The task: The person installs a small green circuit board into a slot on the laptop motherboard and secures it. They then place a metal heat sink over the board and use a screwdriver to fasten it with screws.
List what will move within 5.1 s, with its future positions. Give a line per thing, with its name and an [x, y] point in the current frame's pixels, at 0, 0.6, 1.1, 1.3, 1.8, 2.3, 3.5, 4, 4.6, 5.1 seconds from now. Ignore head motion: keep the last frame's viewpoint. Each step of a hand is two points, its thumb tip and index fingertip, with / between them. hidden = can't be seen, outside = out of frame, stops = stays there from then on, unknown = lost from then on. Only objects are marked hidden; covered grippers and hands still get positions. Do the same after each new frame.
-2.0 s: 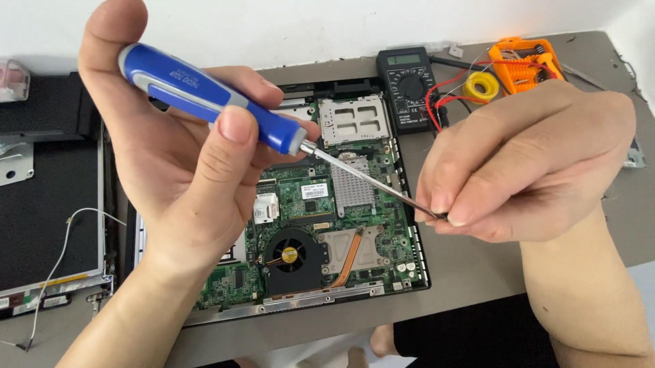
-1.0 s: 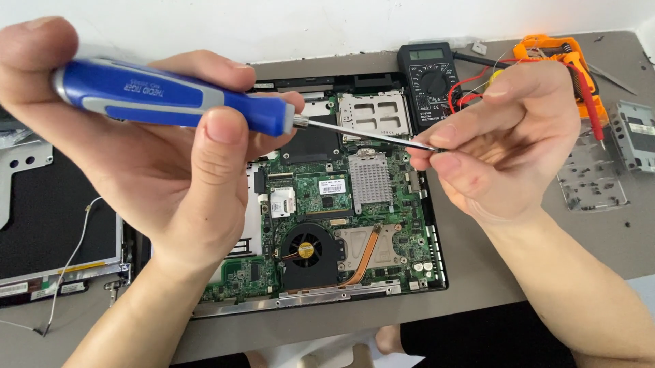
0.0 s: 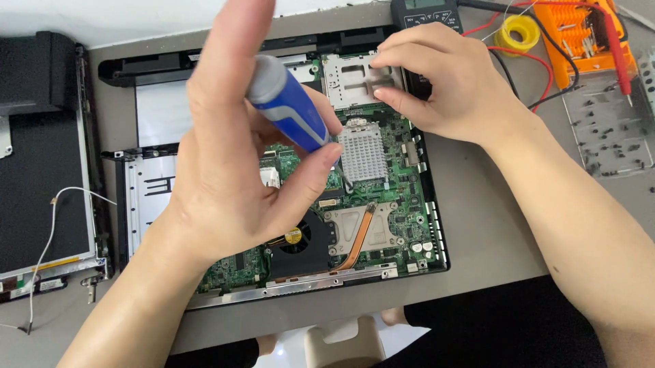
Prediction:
blue and grey screwdriver: [305, 125] [321, 129] [326, 129] [321, 121] [369, 99] [369, 137] [368, 139] [356, 148] [347, 156] [364, 149]
small black screw: [350, 190] [349, 187] [352, 186] [349, 187] [351, 192] [353, 199] hidden hidden [331, 202] [332, 203]
left hand: [333, 141]/[253, 23] [346, 149]/[304, 37] [358, 171]/[338, 58] [334, 120]/[306, 24] [294, 109]/[312, 36] [376, 137]/[397, 72] [402, 139]/[421, 96] [401, 144]/[426, 102] [392, 152]/[420, 101] [428, 150]/[436, 106]
right hand: [381, 88]/[378, 65] [366, 128]/[365, 97] [371, 191]/[359, 135] [365, 187]/[357, 133] [362, 188]/[350, 134] [368, 186]/[353, 117] [367, 159]/[390, 147] [377, 168]/[357, 128] [372, 178]/[375, 138] [368, 178]/[364, 122]

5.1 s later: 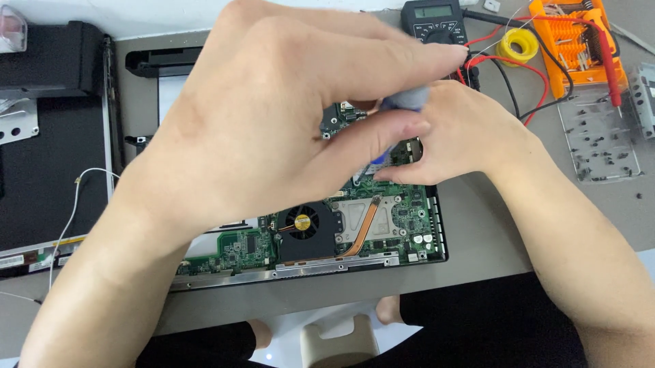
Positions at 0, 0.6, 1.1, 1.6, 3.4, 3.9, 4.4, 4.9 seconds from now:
blue and grey screwdriver: [389, 133] [398, 122] [395, 121] [394, 119] outside outside [598, 67] [272, 67]
small black screw: [356, 183] hidden hidden [360, 182] hidden hidden [356, 204] [356, 204]
small black screw: hidden hidden hidden hidden hidden hidden outside [471, 138]
left hand: [449, 136]/[462, 93] [419, 145]/[458, 87] [407, 126]/[454, 96] [382, 133]/[454, 89] outside outside unknown
right hand: [378, 172]/[377, 118] [369, 164]/[369, 126] [371, 171]/[366, 127] [379, 173]/[376, 130] [307, 149]/[313, 153] [311, 145]/[323, 150] [356, 102]/[353, 94] [523, 131]/[471, 102]

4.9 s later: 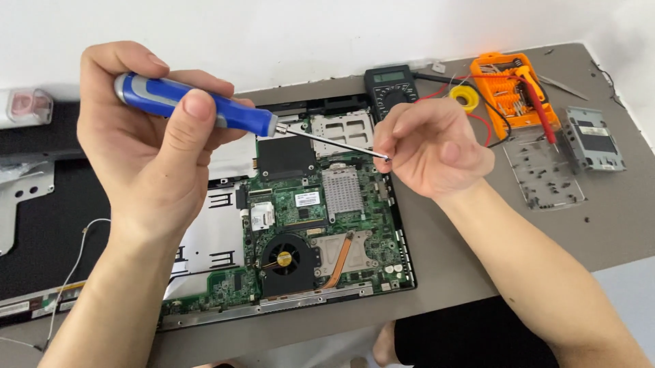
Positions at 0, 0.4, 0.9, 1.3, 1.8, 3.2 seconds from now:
blue and grey screwdriver: [251, 120] [241, 120] [234, 125] [231, 131] [250, 110] [355, 124]
small black screw: [388, 158] [369, 153] [360, 147] [344, 151] [337, 166] [359, 172]
left hand: [203, 96]/[158, 74] [208, 101]/[157, 77] [208, 110]/[149, 87] [224, 121]/[157, 95] [273, 108]/[196, 62] [361, 125]/[377, 85]
right hand: [434, 153]/[396, 136] [377, 168]/[372, 146] [361, 161]/[372, 128] [350, 159]/[357, 126] [363, 181]/[351, 130] [365, 230]/[366, 171]

